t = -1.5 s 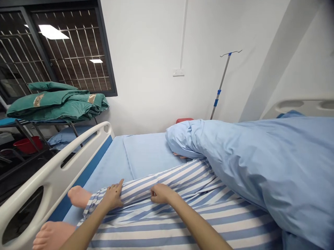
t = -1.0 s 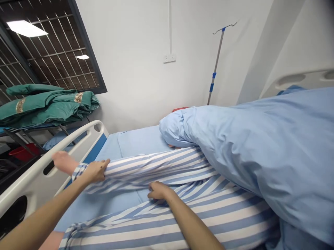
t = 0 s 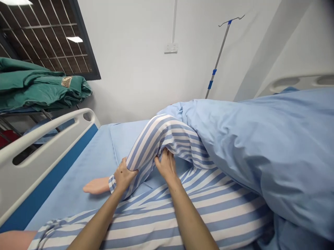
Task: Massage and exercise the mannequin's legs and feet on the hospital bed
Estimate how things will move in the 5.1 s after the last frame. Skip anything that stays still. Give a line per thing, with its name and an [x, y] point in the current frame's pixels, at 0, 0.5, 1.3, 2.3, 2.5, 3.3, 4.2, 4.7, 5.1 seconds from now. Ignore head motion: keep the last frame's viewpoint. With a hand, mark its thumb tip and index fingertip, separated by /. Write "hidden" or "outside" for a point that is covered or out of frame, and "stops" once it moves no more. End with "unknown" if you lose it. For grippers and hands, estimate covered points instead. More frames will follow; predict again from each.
mannequin's right leg in striped pajamas: [161, 131] [160, 129] [144, 154] [161, 128] [161, 128] [146, 148] [162, 124] [157, 129] [149, 144]
left hand: [136, 168]/[129, 158] [134, 169]/[129, 158] [90, 160]/[95, 149] [138, 165]/[131, 157] [137, 165]/[130, 157] unknown
right hand: [160, 155]/[163, 147] [160, 156]/[164, 145] [148, 170]/[147, 165] [153, 159]/[159, 144] [153, 159]/[158, 144] [151, 167]/[151, 164] [154, 162]/[158, 146] [154, 163]/[156, 147] [151, 170]/[153, 156]

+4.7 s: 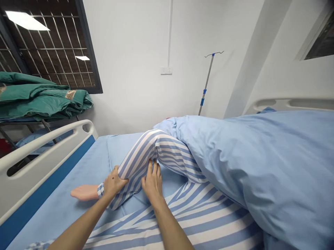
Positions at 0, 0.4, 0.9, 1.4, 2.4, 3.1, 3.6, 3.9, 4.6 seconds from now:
mannequin's right leg in striped pajamas: [152, 143] [144, 157] [139, 174] [139, 175] [129, 183] stops
mannequin's left leg in striped pajamas: [151, 235] [151, 235] [151, 235] [151, 235] outside outside outside outside [165, 241]
left hand: [125, 178]/[120, 170] [99, 179]/[97, 168] [85, 187]/[88, 177] [85, 190]/[87, 182] outside/[83, 245] outside/[77, 243] outside/[70, 248] outside/[57, 248] outside/[79, 234]
right hand: [147, 177]/[150, 160] [144, 185]/[147, 170] [142, 198]/[144, 190] [141, 197]/[143, 188] [143, 205]/[141, 193] outside outside outside outside

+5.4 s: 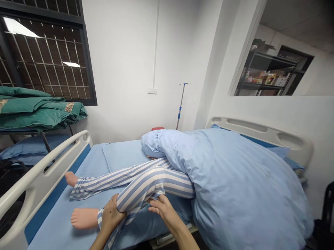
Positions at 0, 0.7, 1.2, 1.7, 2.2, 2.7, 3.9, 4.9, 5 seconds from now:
mannequin's left leg in striped pajamas: [156, 181] [146, 196] [142, 205] [148, 193] [160, 174] [159, 173] [144, 210] [159, 170] [160, 170]
left hand: [121, 210]/[121, 196] [91, 219]/[100, 197] [82, 228]/[95, 206] [93, 222]/[100, 200] [132, 209]/[129, 193] [134, 208]/[130, 196] [81, 243]/[94, 215] [129, 205]/[127, 186] [133, 206]/[130, 189]
right hand: [152, 200]/[150, 193] [142, 216]/[143, 215] [137, 221]/[138, 220] [150, 214]/[148, 207] [160, 191]/[157, 185] [156, 190]/[155, 185] [142, 221]/[142, 220] [161, 184]/[158, 182] [160, 185]/[157, 183]

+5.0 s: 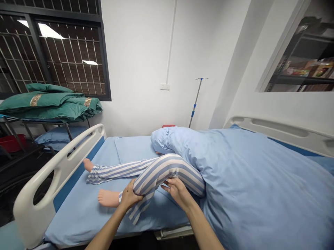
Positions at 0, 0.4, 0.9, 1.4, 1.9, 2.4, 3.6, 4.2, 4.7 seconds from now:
mannequin's left leg in striped pajamas: [169, 167] [168, 168] [165, 171] [155, 186] [150, 194] [147, 200] [160, 178] [165, 173] [158, 187]
left hand: [140, 196]/[139, 180] [142, 198]/[139, 184] [133, 200]/[133, 185] [108, 204]/[114, 188] [96, 208]/[104, 193] [94, 212]/[103, 198] [120, 202]/[121, 187] [133, 202]/[131, 191] [110, 206]/[114, 192]
right hand: [169, 179]/[166, 177] [166, 181]/[163, 178] [163, 184]/[163, 183] [151, 196]/[152, 196] [142, 201]/[143, 201] [139, 206]/[140, 205] [158, 193]/[157, 191] [161, 188]/[160, 183] [150, 201]/[152, 201]

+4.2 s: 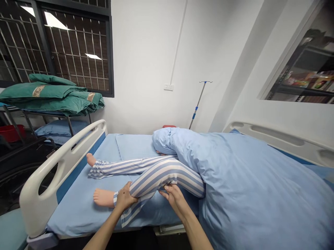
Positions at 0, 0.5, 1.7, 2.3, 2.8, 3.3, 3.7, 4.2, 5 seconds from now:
mannequin's left leg in striped pajamas: [167, 172] [160, 184] [149, 189] [149, 198] stops
left hand: [135, 198]/[133, 187] [112, 201]/[116, 187] [98, 186]/[107, 177] [98, 202]/[106, 191] [98, 202]/[105, 190] [98, 200]/[103, 190] [97, 204]/[104, 191] [98, 201]/[105, 190] [107, 197]/[110, 189]
right hand: [166, 185]/[164, 181] [154, 197]/[155, 197] [141, 195]/[141, 196] [141, 202]/[141, 203] [137, 216]/[140, 212] [133, 211]/[133, 194] [131, 210]/[134, 188] [131, 208]/[134, 187] [132, 210]/[134, 187]

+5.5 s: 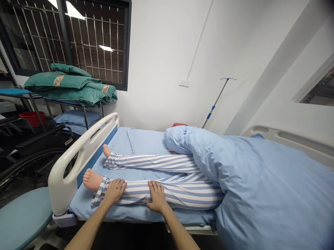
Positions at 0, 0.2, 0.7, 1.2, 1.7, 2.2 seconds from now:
left hand: [126, 185]/[126, 184] [125, 185]/[125, 184] [125, 178]/[126, 181] [124, 177]/[124, 181] [124, 177]/[124, 181] [122, 178]/[122, 181]
right hand: [147, 204]/[149, 182] [147, 204]/[149, 182] [147, 204]/[149, 182] [148, 203]/[149, 182] [146, 196]/[147, 183] [144, 192]/[142, 183]

